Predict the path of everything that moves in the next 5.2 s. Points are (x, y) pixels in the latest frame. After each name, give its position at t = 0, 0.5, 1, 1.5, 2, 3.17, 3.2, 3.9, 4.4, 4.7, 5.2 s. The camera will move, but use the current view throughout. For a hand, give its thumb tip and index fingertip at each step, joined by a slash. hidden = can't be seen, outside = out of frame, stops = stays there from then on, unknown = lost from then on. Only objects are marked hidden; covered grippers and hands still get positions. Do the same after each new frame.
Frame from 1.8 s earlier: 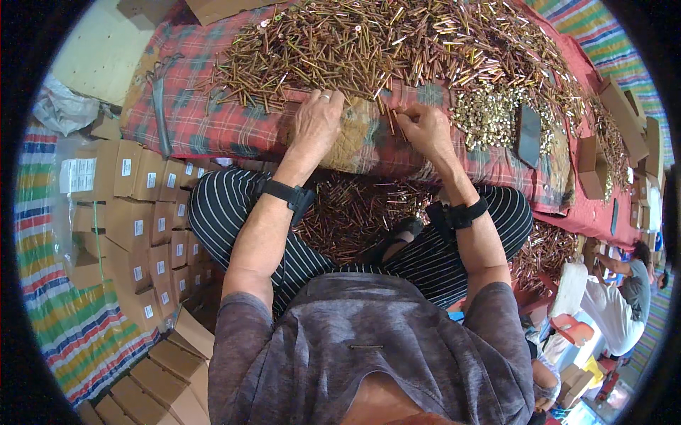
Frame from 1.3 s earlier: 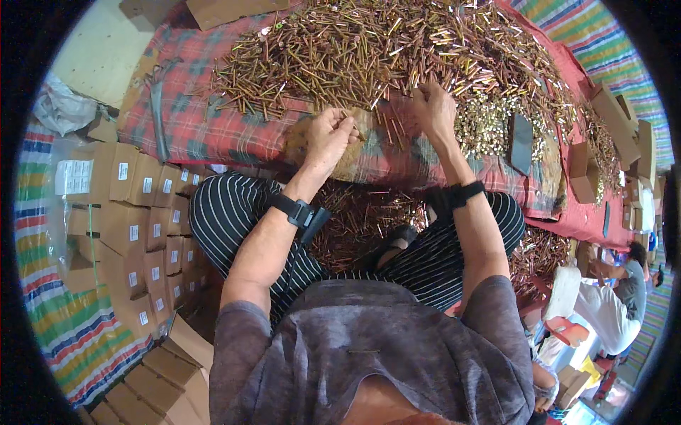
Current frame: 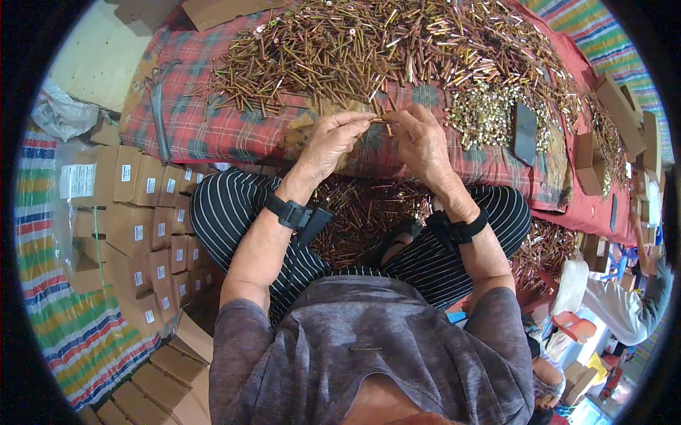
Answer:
brass-coloured bolt: (371, 120) (368, 136) (358, 125) (368, 129) (359, 130) (365, 132) (363, 133) (362, 121) (371, 124) (371, 123) (377, 124)
copper-coloured metal sleeve: (385, 120) (373, 135) hidden hidden hidden hidden hidden hidden hidden hidden hidden
bunch of metal sleeves: hidden hidden (476, 49) (466, 51) (508, 42) (461, 34) (458, 34) (435, 62) (451, 82) stops
left hand: (365, 124)/(374, 119) (367, 127)/(375, 127) (356, 123)/(362, 124) (365, 129)/(368, 131) (358, 128)/(361, 132) (362, 131)/(365, 135) (361, 131)/(365, 135) (363, 119)/(364, 125) (371, 122)/(374, 123) stops
right hand: (402, 127)/(392, 117) (379, 131)/(381, 140) (460, 58)/(471, 56) (436, 53)/(453, 50) (486, 45)/(506, 39) (451, 52)/(458, 34) (449, 53)/(455, 33) (425, 79)/(435, 59) (406, 118)/(407, 110) (422, 103)/(419, 96) (418, 134)/(413, 122)

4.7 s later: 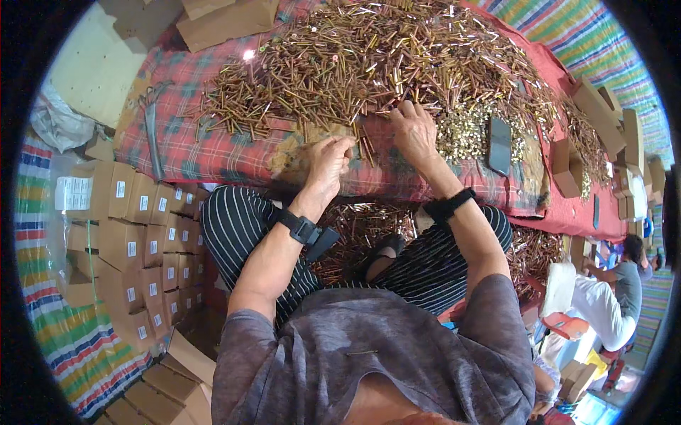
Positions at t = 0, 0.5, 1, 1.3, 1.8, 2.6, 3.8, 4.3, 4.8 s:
brass-coloured bolt: (352, 143) (358, 145) (355, 147) (364, 151) (376, 152) (381, 161) hidden hidden hidden
small shiny nut: hidden hidden hidden hidden (396, 151) (385, 161) (380, 161) hidden hidden
left hand: (352, 141)/(354, 142) (354, 145)/(358, 145) (353, 147)/(354, 148) (361, 148)/(359, 153) (369, 154)/(372, 156) (377, 160)/(378, 159) (374, 166)/(374, 166) (372, 173)/(373, 174) (360, 149)/(354, 143)
right hand: (400, 123)/(397, 116) (396, 152)/(392, 141) (425, 144)/(424, 137) (432, 147)/(431, 141) (400, 153)/(396, 152) (389, 165)/(387, 162) (384, 163)/(385, 172) (377, 167)/(379, 183) (409, 141)/(410, 135)

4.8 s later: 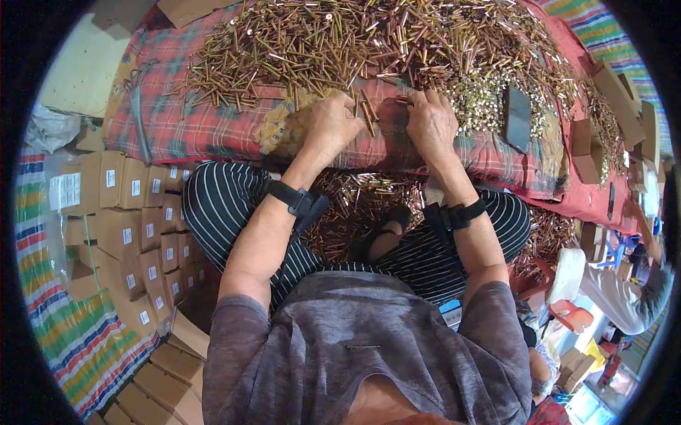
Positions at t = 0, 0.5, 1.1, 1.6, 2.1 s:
brass-coloured bolt: (355, 103) (368, 108) (376, 116) (379, 125) (374, 120)
copper-coloured metal sleeve: (408, 102) (394, 109) (395, 116) (385, 127) (371, 120)
left hand: (360, 117)/(353, 110) (357, 111)/(360, 117) (369, 119)/(367, 118) (377, 128)/(379, 124) (369, 119)/(372, 119)
right hand: (416, 108)/(417, 101) (406, 120)/(405, 113) (409, 124)/(405, 116) (395, 136)/(393, 129) (430, 112)/(433, 107)

